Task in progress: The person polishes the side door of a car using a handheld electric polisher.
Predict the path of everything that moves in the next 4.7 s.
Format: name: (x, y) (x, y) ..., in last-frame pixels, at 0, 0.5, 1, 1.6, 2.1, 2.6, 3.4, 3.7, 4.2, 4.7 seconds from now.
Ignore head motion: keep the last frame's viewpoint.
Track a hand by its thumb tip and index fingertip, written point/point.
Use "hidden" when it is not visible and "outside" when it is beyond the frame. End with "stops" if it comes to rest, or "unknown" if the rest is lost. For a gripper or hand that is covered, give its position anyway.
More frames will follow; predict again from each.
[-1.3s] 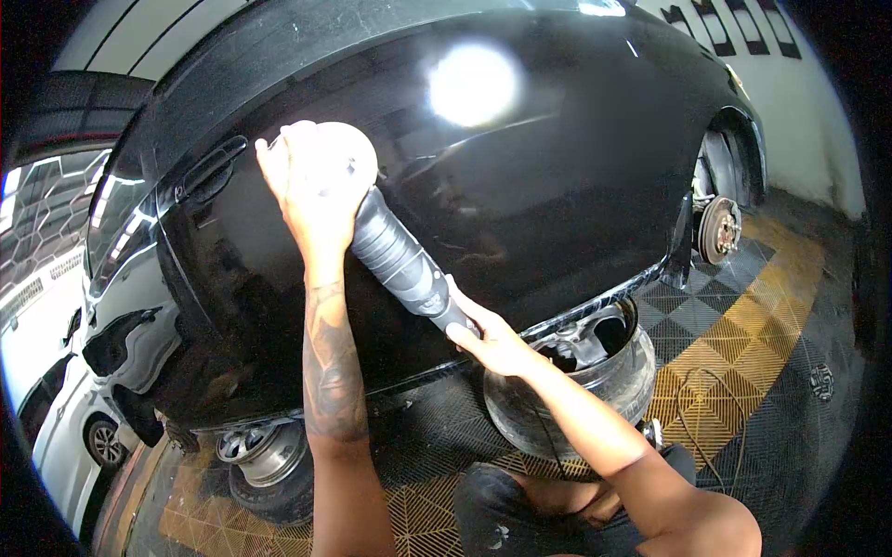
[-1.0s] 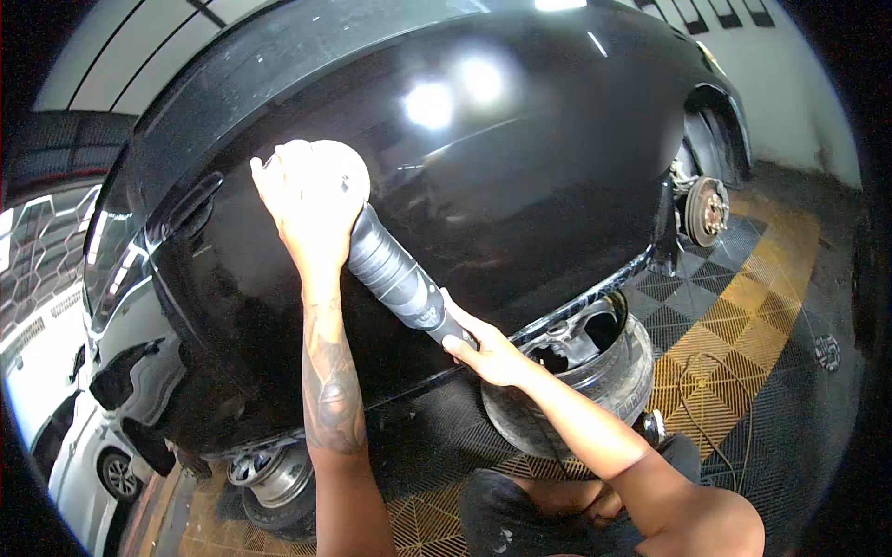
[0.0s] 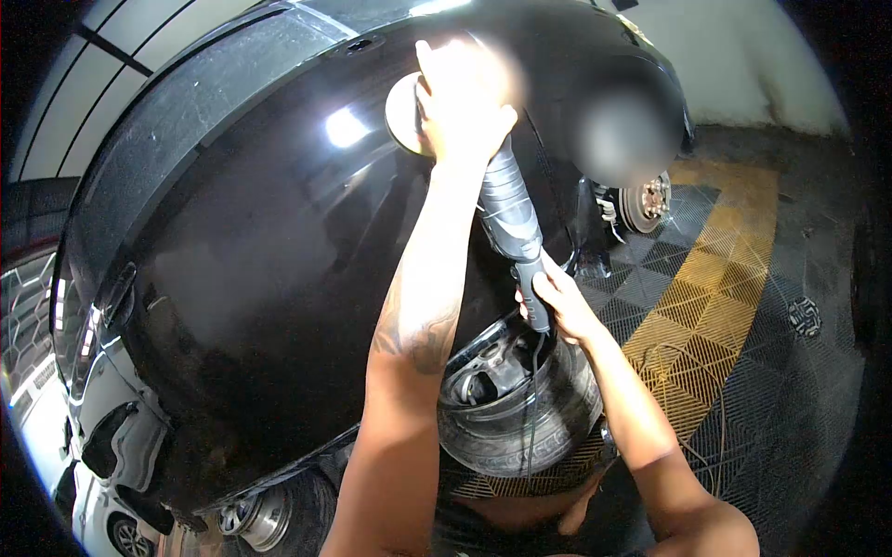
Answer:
gray electric polisher: (499, 188) (339, 255) (221, 340) (290, 293) (490, 181) (417, 208) (197, 357) (221, 356) (363, 256) (508, 171)
left hand: (507, 102)/(463, 54) (326, 170)/(256, 137) (190, 284)/(130, 266) (258, 220)/(214, 184) (489, 102)/(444, 54) (410, 125)/(347, 80) (164, 305)/(109, 296) (191, 305)/(127, 287) (340, 171)/(269, 136) (497, 95)/(463, 48)
right hand: (533, 277)/(525, 244) (413, 346)/(414, 298) (308, 405)/(300, 353) (375, 372)/(373, 321) (530, 270)/(519, 242) (473, 301)/(468, 264) (280, 411)/(266, 365) (308, 414)/(298, 367) (437, 335)/(435, 288) (553, 250)/(537, 226)

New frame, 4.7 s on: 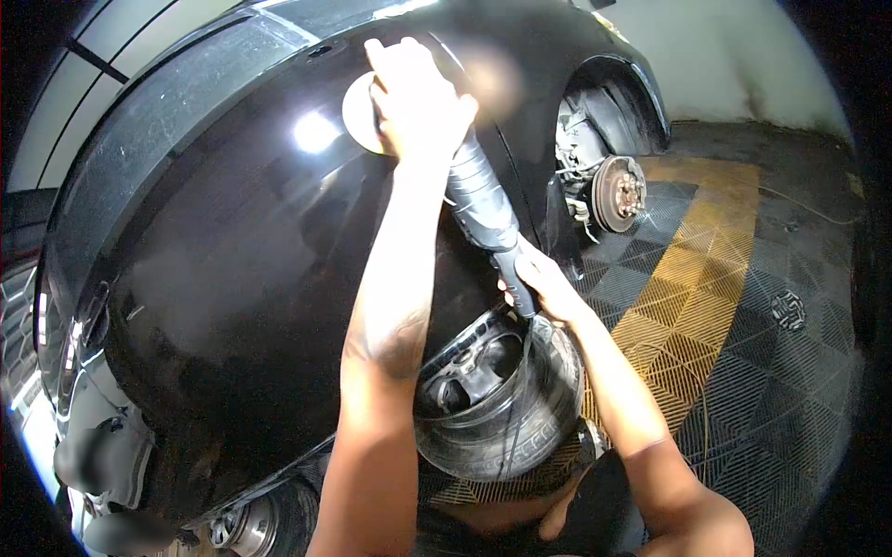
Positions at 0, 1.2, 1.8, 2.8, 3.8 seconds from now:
gray electric polisher: (468, 178) (235, 293) (254, 345) (466, 232) (270, 383)
left hand: (458, 97)/(421, 49) (199, 216)/(159, 189) (225, 289)/(163, 263) (463, 152)/(419, 99) (239, 340)/(167, 324)
right hand: (516, 260)/(501, 234) (311, 367)/(311, 312) (350, 408)/(341, 360) (505, 312)/(496, 281) (359, 433)/(347, 392)

